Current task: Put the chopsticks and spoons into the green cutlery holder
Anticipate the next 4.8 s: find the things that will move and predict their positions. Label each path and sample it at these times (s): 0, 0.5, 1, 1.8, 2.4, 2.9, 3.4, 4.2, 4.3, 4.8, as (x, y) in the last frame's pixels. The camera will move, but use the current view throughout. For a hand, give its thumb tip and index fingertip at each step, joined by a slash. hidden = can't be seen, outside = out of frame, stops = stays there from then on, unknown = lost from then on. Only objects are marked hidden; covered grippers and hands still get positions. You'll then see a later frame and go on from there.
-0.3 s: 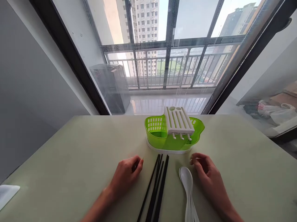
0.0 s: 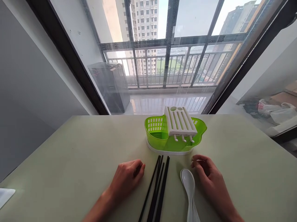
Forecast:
pair of black chopsticks: (151, 188) (151, 188) (151, 188) (151, 188) (151, 188) (151, 188) (150, 189) (132, 171) (132, 172) (141, 162)
left hand: (143, 166)/(139, 175) (144, 166)/(140, 174) (144, 166)/(139, 175) (143, 166)/(140, 175) (143, 166)/(139, 175) (144, 166)/(140, 175) (155, 183)/(143, 184) (134, 171)/(134, 171) (133, 173)/(134, 172) (142, 169)/(147, 164)
right hand: (195, 162)/(193, 160) (195, 162)/(192, 160) (194, 162)/(192, 160) (194, 162)/(192, 160) (194, 162)/(192, 160) (194, 162)/(192, 160) (194, 162)/(193, 160) (194, 162)/(193, 160) (194, 163)/(193, 161) (200, 160)/(199, 156)

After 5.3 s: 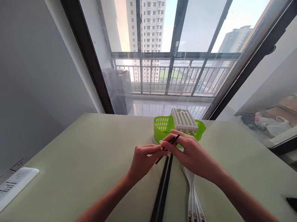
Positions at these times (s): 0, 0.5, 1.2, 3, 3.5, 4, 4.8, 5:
pair of black chopsticks: (166, 150) (156, 150) (178, 104) (159, 116) stops
pair of black chopsticks: (160, 189) (160, 189) (160, 189) (135, 155) (158, 157) (157, 172) (185, 89) (168, 109)
left hand: (167, 152)/(169, 151) (155, 161)/(158, 161) (154, 160)/(157, 167) (139, 152)/(140, 154) (148, 164)/(154, 163) (153, 167)/(157, 173) (157, 166)/(161, 167) (158, 168)/(161, 171)
right hand: (163, 143)/(163, 148) (151, 146)/(153, 154) (184, 85)/(183, 95) unknown

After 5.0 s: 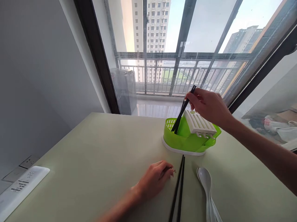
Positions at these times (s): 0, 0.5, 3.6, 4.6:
pair of black chopsticks: (184, 109) (180, 116) stops
pair of black chopsticks: (179, 188) (179, 188) (172, 172) (229, 92)
left hand: (172, 171)/(175, 174) (175, 174)/(176, 179) (166, 176)/(168, 182) (176, 179)/(176, 172)
right hand: (188, 95)/(190, 104) (176, 105)/(180, 112) (185, 185)/(177, 170) (248, 79)/(225, 93)

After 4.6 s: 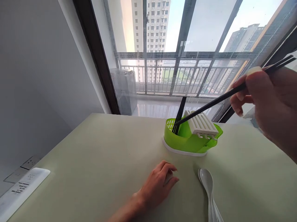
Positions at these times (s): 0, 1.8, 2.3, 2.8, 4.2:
pair of black chopsticks: (232, 93) (185, 119) stops
white soup spoon: hidden (215, 216) (215, 216) (215, 216) (203, 217)
white soup spoon: hidden (218, 221) (218, 221) (218, 221) (204, 218)
white soup spoon: hidden (222, 221) (222, 221) (222, 221) (205, 219)
left hand: (177, 180)/(177, 173) (181, 186)/(182, 190) (175, 212)/(177, 219) outside outside
right hand: (253, 79)/(228, 93) (212, 204)/(204, 197) (227, 197)/(221, 188) (218, 197)/(217, 196) (196, 200)/(203, 209)

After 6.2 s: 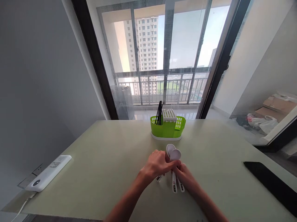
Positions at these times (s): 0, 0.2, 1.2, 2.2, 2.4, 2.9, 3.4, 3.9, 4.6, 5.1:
white soup spoon: (163, 169) (168, 172) (150, 115) (158, 122) stops
white soup spoon: hidden (173, 170) (174, 166) (177, 164) (181, 165) (182, 165) (181, 165) (168, 156) (148, 108) (152, 119)
white soup spoon: hidden (177, 173) (178, 170) (180, 167) (184, 166) (184, 168) (185, 169) (180, 169) stops
left hand: (179, 161)/(170, 167) (178, 158)/(170, 167) (153, 113)/(152, 115) (159, 123)/(158, 123) (160, 124)/(159, 123) (156, 129)/(157, 127) (176, 156)/(171, 155) (160, 141)/(157, 147) (139, 105)/(139, 107) (150, 119)/(148, 119)

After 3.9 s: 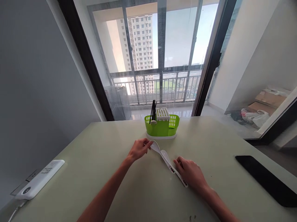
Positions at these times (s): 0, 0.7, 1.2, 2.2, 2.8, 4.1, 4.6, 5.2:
white soup spoon: (162, 155) (140, 108) (146, 119) (148, 121) stops
white soup spoon: (174, 168) (174, 168) (174, 168) (172, 168) (139, 105) (145, 119) stops
left hand: (154, 141)/(151, 147) (131, 106)/(131, 107) (143, 119)/(142, 119) (167, 154)/(160, 158) (132, 104)/(130, 106) (141, 119)/(143, 116) (128, 139)/(129, 137) (125, 149)/(127, 148)
right hand: (175, 160)/(178, 167) (176, 160)/(179, 169) (176, 160)/(179, 169) (176, 161)/(180, 169) (176, 161)/(180, 170) (176, 161)/(180, 170) (173, 148)/(172, 137) (173, 139)/(174, 129)

